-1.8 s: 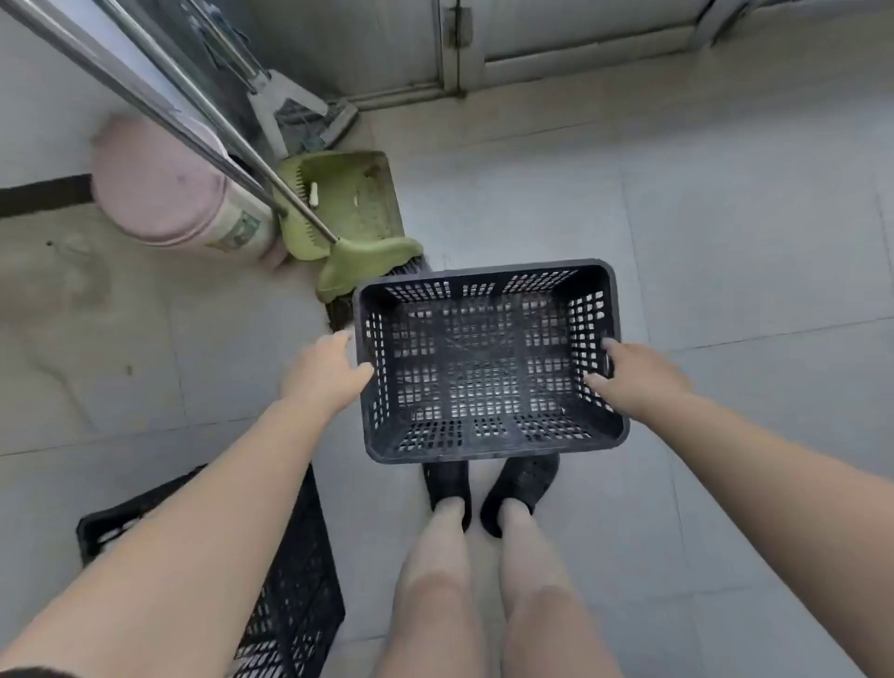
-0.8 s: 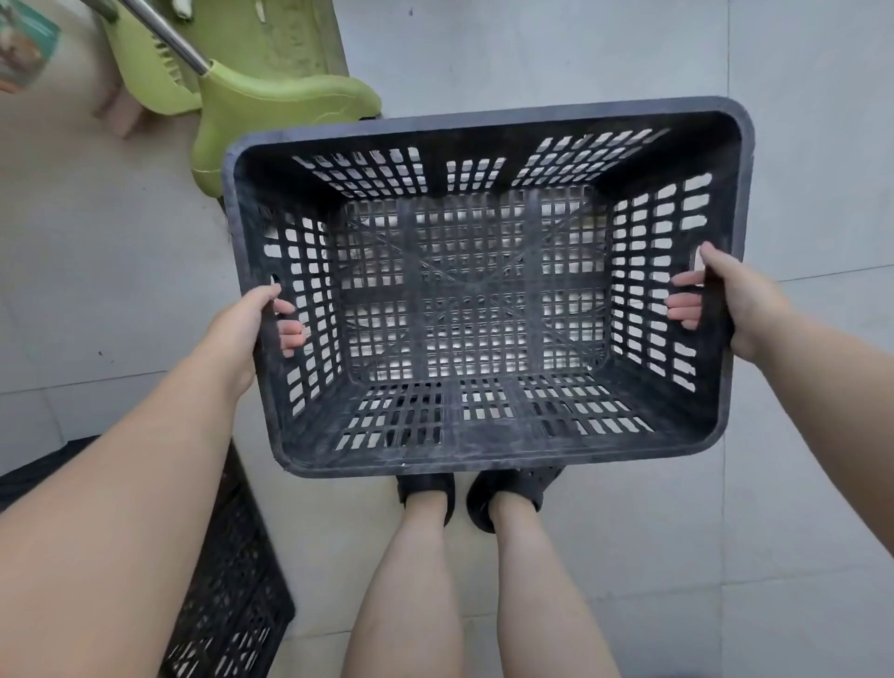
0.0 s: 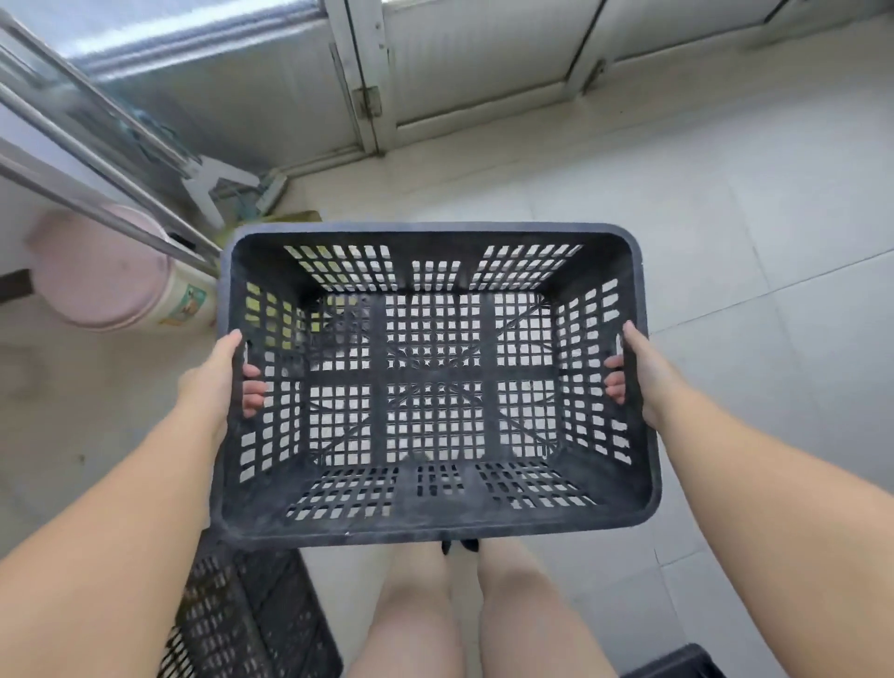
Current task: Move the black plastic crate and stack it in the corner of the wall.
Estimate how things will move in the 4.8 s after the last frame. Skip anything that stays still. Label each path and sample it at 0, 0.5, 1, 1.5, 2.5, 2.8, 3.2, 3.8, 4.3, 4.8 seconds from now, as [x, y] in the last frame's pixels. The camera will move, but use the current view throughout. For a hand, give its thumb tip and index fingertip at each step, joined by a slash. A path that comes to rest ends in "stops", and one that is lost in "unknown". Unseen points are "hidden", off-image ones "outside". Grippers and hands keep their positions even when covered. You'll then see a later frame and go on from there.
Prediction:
black plastic crate: [436, 380] [495, 380] [840, 267] outside outside outside outside outside outside outside
left hand: [235, 327]/[250, 371] outside/[81, 259] outside/[463, 8] outside outside outside outside outside outside outside
right hand: [620, 319]/[609, 365] outside/[864, 379] outside outside outside outside outside outside outside outside

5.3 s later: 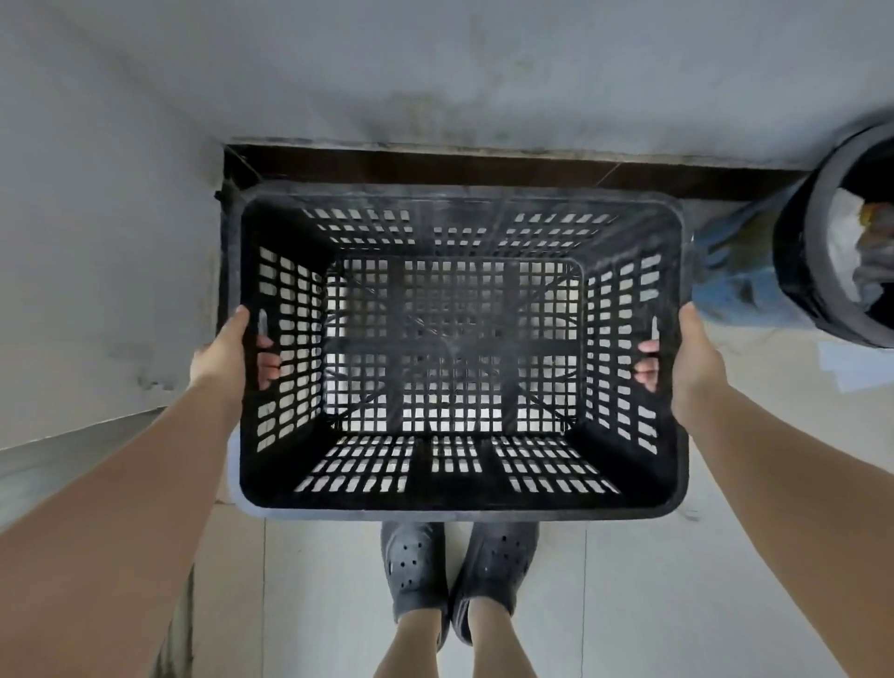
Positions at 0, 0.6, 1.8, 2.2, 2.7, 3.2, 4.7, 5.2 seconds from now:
left hand: [241, 308]/[264, 346] [271, 319]/[258, 337] unknown
right hand: [685, 304]/[641, 351] [654, 310]/[669, 345] unknown

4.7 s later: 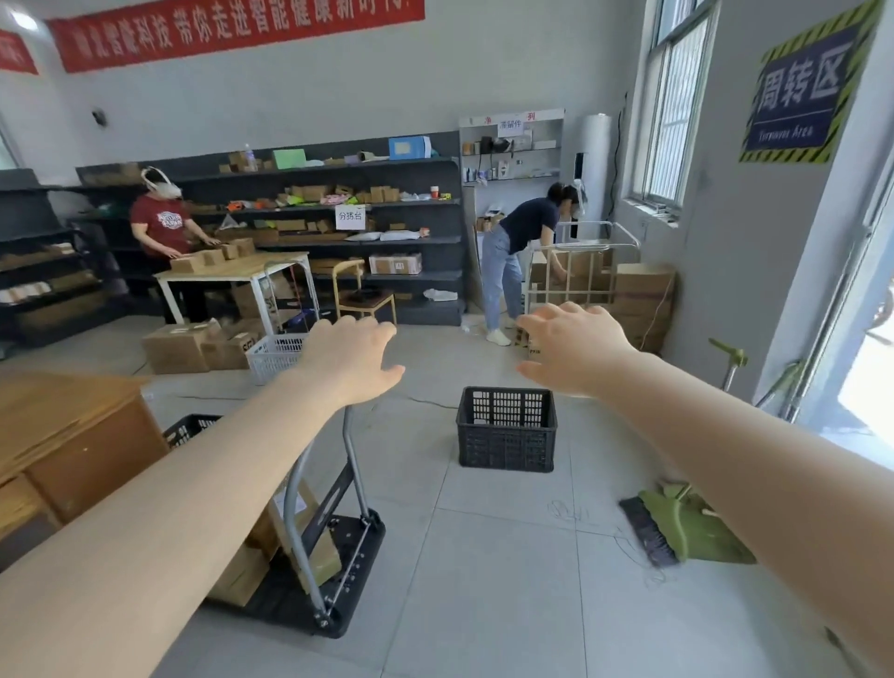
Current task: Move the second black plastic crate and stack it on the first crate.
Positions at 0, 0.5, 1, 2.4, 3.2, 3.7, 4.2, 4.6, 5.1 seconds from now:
black plastic crate: [507, 428] [507, 428] [507, 428] [507, 428] [507, 428] [508, 424] [502, 412] [504, 361] [531, 325]
left hand: [407, 358]/[394, 322] [441, 289]/[432, 271] [460, 258]/[454, 249] [478, 308]/[475, 307] [469, 396]/[463, 396] [460, 399]/[466, 407] [454, 383]/[460, 392] [454, 333]/[460, 342] [485, 292]/[488, 300]
right hand: [512, 357]/[512, 313] [500, 292]/[500, 267] [508, 261]/[511, 247] [520, 313]/[524, 311] [544, 404]/[555, 406] [540, 392]/[546, 414] [549, 388]/[543, 397] [556, 337]/[549, 345] [587, 304]/[579, 315]

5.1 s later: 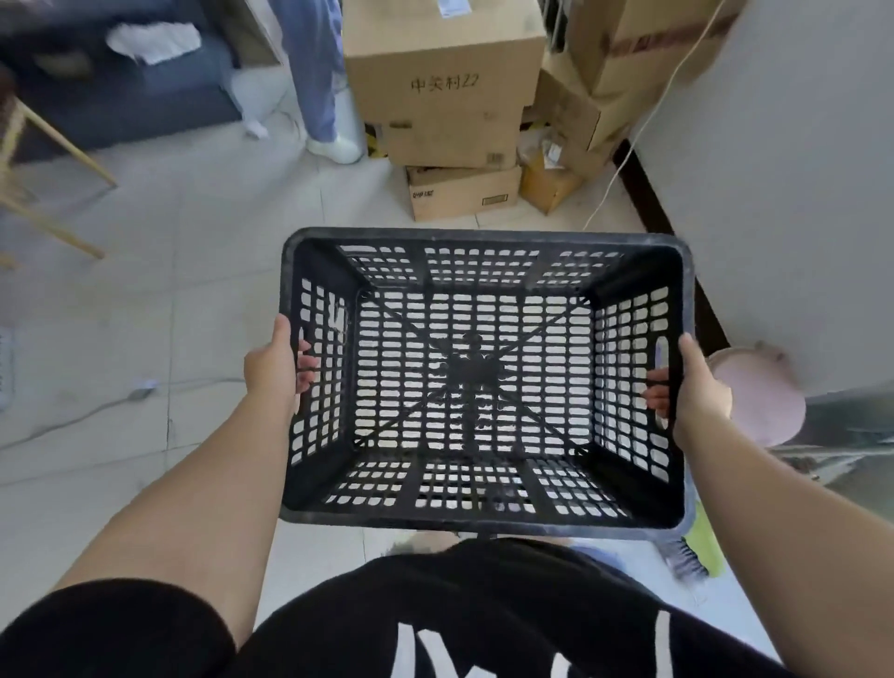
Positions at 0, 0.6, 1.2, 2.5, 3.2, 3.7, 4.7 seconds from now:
black plastic crate: [479, 377] [608, 342] [717, 454] outside outside hidden hidden
left hand: [281, 310]/[308, 345] [479, 178]/[480, 221] [746, 219]/[708, 258] outside unknown
right hand: [683, 335]/[651, 378] [871, 420]/[800, 441] outside outside unknown

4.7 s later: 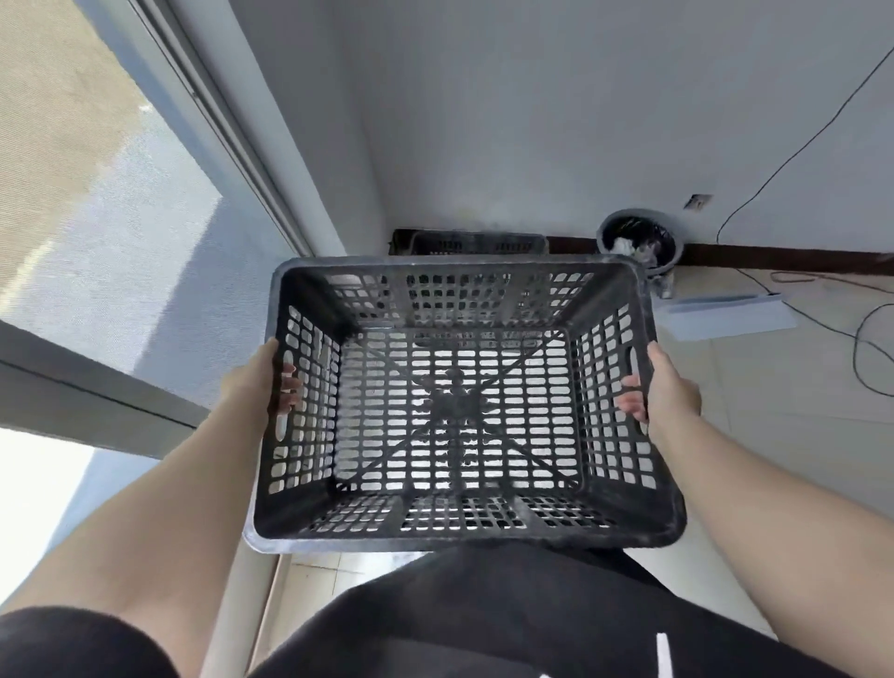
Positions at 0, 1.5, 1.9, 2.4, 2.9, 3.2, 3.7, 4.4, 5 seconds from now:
black plastic crate: [461, 404] [468, 186] [473, 196] [471, 195] [473, 198] [474, 199] [477, 199] [482, 135] [482, 135]
left hand: [277, 338]/[294, 370] [378, 187]/[384, 201] [393, 200]/[399, 211] [396, 195]/[403, 207] [396, 195]/[404, 209] [399, 196]/[406, 210] [400, 198]/[406, 210] [449, 86]/[444, 87] outside
right hand: [651, 343]/[625, 384] [570, 193]/[557, 211] [566, 201]/[554, 218] [566, 202]/[555, 218] [567, 206]/[556, 223] [568, 207]/[557, 224] [569, 206]/[556, 227] [545, 91]/[553, 90] outside

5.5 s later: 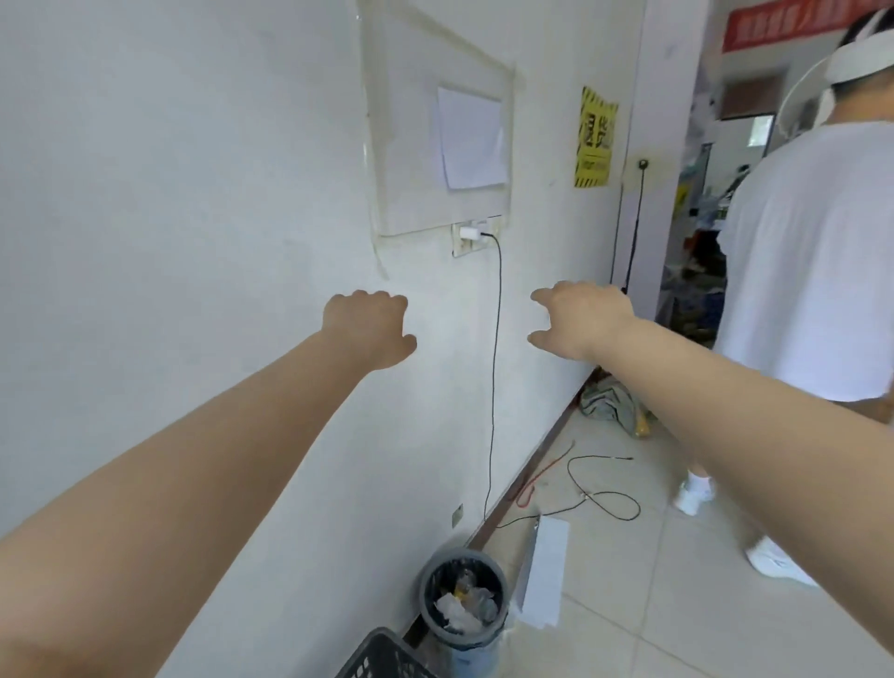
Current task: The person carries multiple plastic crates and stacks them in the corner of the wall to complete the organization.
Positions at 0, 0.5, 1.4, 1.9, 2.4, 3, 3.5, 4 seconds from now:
left hand: [407, 329]/[394, 302] [764, 291]/[738, 267] outside outside unknown
right hand: [529, 326]/[532, 295] outside outside unknown

